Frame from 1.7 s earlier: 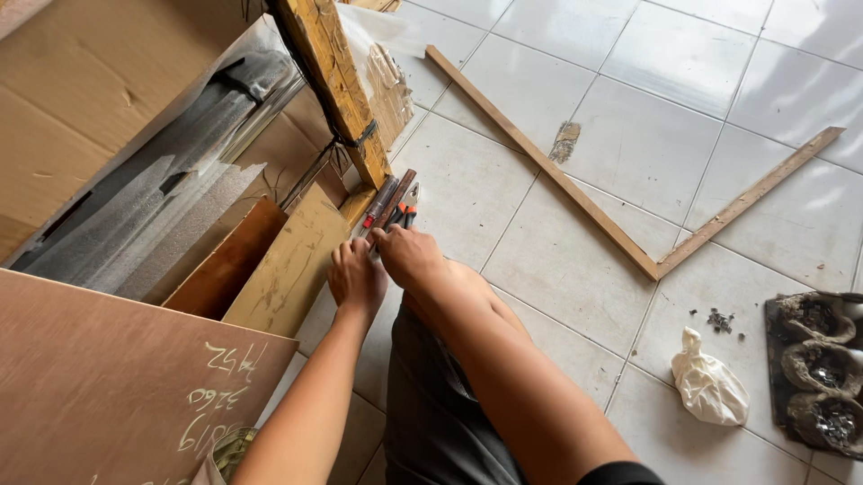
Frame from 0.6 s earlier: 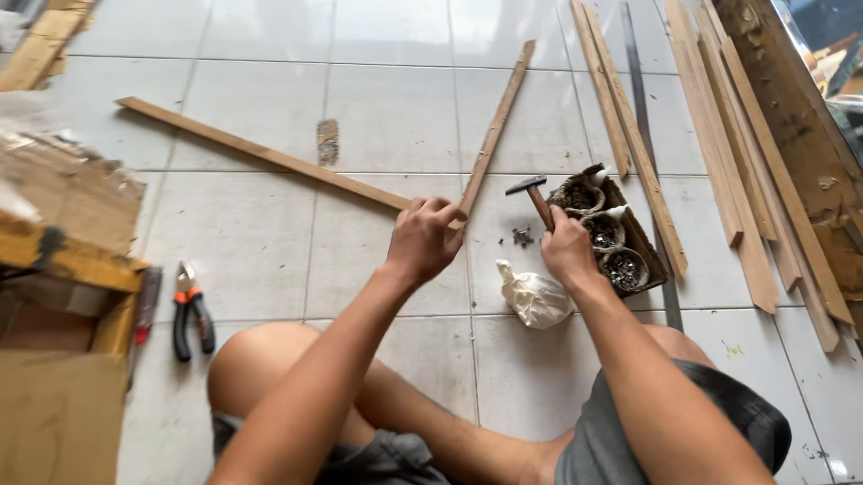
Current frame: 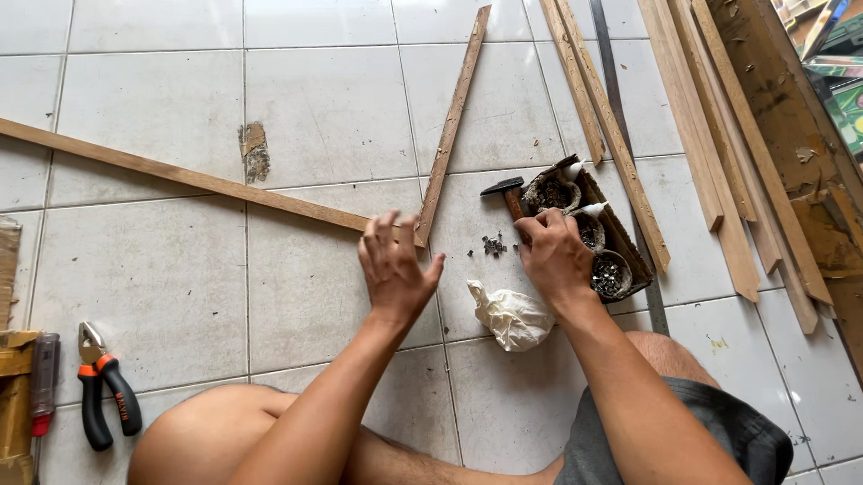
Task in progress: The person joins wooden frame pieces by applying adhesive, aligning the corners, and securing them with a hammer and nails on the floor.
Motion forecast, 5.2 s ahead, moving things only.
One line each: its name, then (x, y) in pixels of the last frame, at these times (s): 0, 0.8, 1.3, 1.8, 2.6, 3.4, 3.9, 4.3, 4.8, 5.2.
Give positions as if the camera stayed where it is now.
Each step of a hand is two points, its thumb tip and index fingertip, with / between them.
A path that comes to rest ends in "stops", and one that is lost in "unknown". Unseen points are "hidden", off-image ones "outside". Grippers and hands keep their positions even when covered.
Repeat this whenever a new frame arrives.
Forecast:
small hammer with wooden handle: (520, 222) (509, 211) (509, 211) (509, 211) (509, 211) (524, 224) (452, 255) (450, 254) stops
left hand: (440, 257)/(419, 219) (438, 249)/(394, 200) stops
right hand: (524, 250)/(519, 229) (496, 221)/(496, 217) (428, 217)/(419, 206) (425, 227)/(410, 188) (486, 259)/(494, 269) (526, 241)/(536, 236) (462, 272)/(454, 237) (461, 274)/(448, 237) stops

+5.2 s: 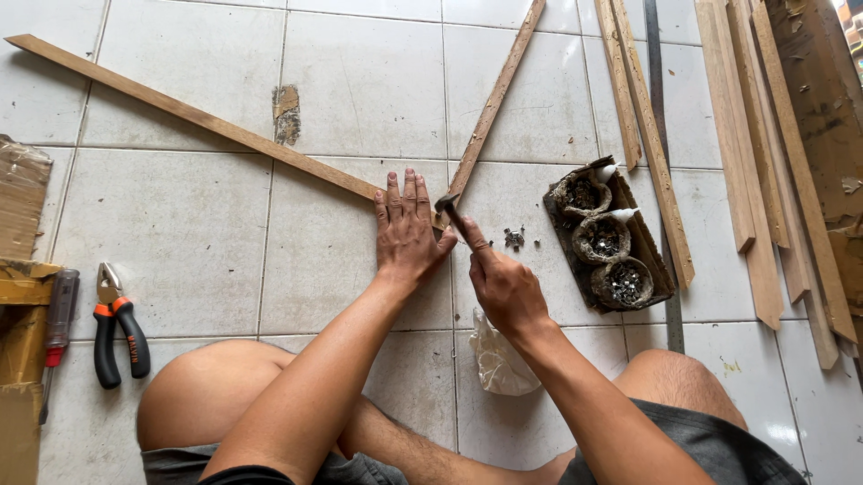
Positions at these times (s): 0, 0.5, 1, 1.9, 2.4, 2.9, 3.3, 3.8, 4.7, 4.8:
small hammer with wooden handle: (467, 236) (481, 220) (461, 239) (478, 220) (470, 222) (487, 262) (466, 300) stops
left hand: (449, 233)/(420, 176) (449, 231)/(420, 177) (450, 229)/(420, 177) (448, 230)/(421, 178) (450, 229)/(421, 179) (441, 251)/(426, 182) (425, 223)/(432, 200) (434, 213)/(442, 189) stops
right hand: (476, 257)/(465, 218) (480, 251)/(477, 206) (468, 259)/(461, 222) (476, 252)/(475, 209) (466, 253)/(461, 211) (478, 269)/(505, 293) (478, 242)/(478, 241) (523, 229)/(516, 219) (532, 242)/(527, 228) (531, 230)/(521, 219)

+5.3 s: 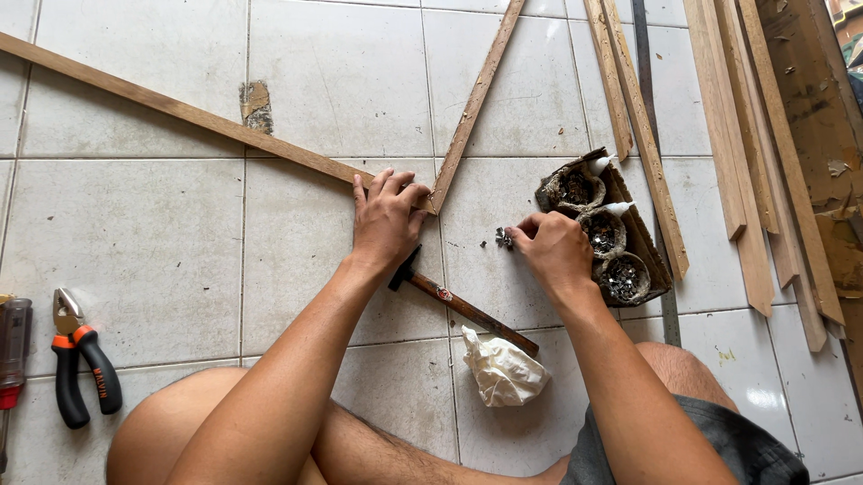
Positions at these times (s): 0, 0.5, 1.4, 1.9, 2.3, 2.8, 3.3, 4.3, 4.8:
small hammer with wooden handle: (460, 306) (460, 306) (460, 306) (460, 306) (460, 306) (435, 286) (472, 210) (462, 211) (458, 204)
right hand: (519, 230)/(520, 231) (509, 235)/(509, 232) (434, 197)/(421, 173) (434, 203)/(424, 158) (438, 198)/(436, 156) (429, 293)/(428, 270) (475, 226)/(473, 180) (459, 226)/(450, 187) (455, 224)/(445, 182)

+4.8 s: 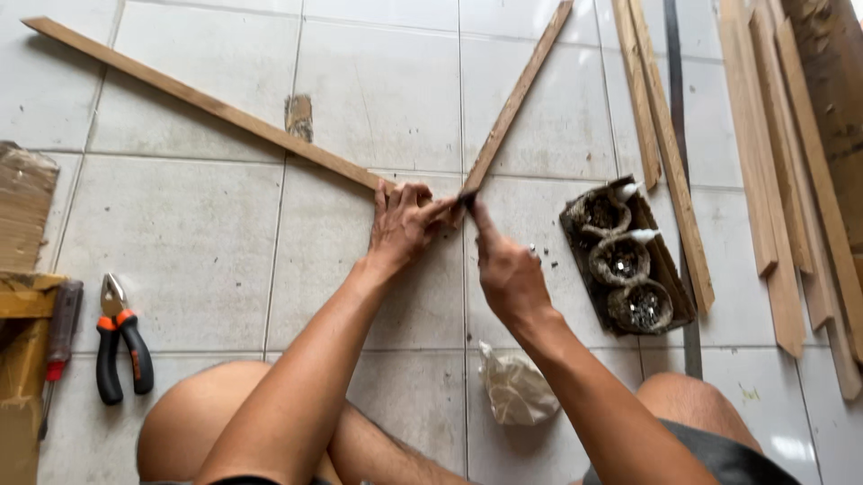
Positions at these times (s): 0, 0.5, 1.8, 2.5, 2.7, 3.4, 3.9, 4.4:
small hammer with wooden handle: (481, 226) (468, 230) (467, 235) (494, 301) stops
left hand: (442, 228)/(451, 204) (443, 230)/(450, 206) (441, 228)/(451, 204) (433, 229)/(435, 206) (435, 227)/(438, 206) (437, 227)/(438, 212) (435, 227)/(433, 201) (435, 228)/(431, 206)
right hand: (478, 245)/(471, 205) (474, 251)/(463, 220) (470, 258)/(466, 225) (475, 225)/(471, 204) (465, 212)/(446, 198) (449, 201)/(449, 202) (450, 208)/(450, 212) (458, 201)/(451, 199)

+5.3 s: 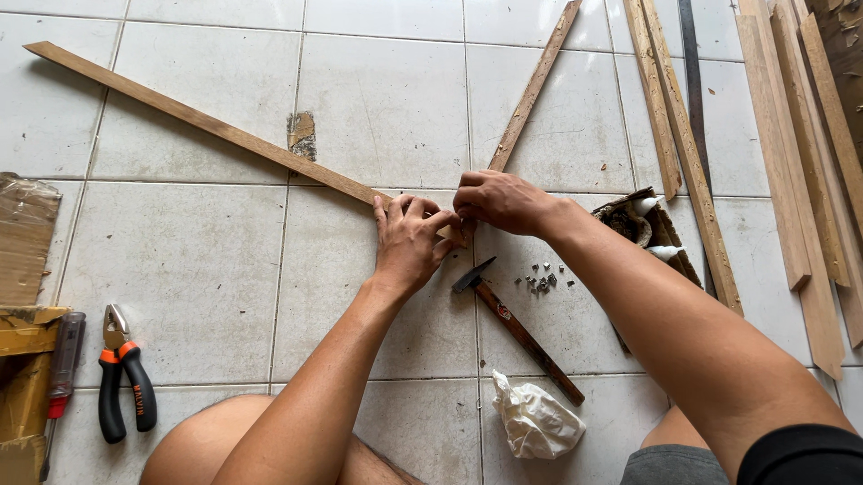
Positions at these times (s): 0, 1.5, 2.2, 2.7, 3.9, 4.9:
small white plastic bag: (537, 420) (520, 396) (508, 264) (508, 260) (482, 317) (482, 317)
right hand: (459, 210)/(460, 208) (488, 352)/(487, 359) (468, 217)/(470, 240) (463, 228)/(478, 238) (493, 240)/(462, 229) (496, 247)/(464, 243)

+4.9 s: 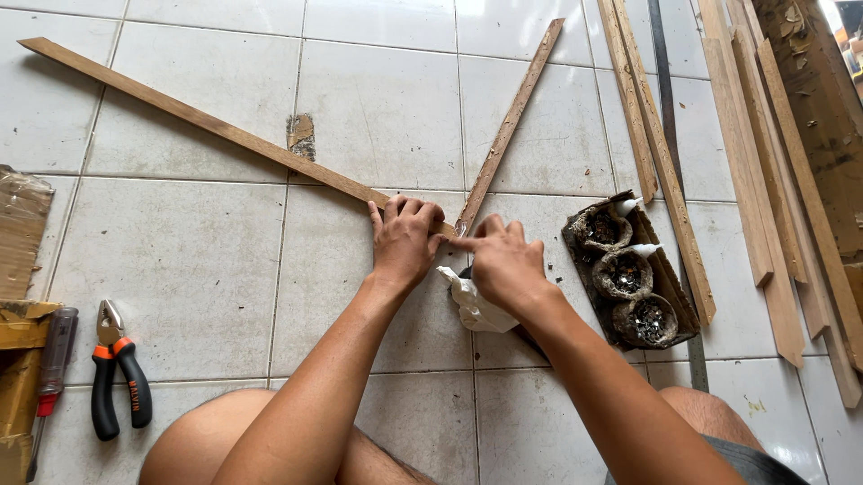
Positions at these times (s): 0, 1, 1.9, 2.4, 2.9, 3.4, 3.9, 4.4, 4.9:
left hand: (440, 240)/(439, 223) (441, 240)/(439, 223) (439, 239)/(438, 222) (439, 240)/(439, 222) (438, 239)/(439, 222) (438, 239)/(439, 223) (433, 240)/(442, 212) (695, 386)/(720, 364) outside
right hand: (489, 243)/(457, 241) (481, 241)/(460, 244) (485, 241)/(462, 232) (489, 241)/(463, 238) (487, 244)/(461, 233) (494, 250)/(465, 240) (493, 243)/(477, 233) (805, 328)/(766, 369) outside

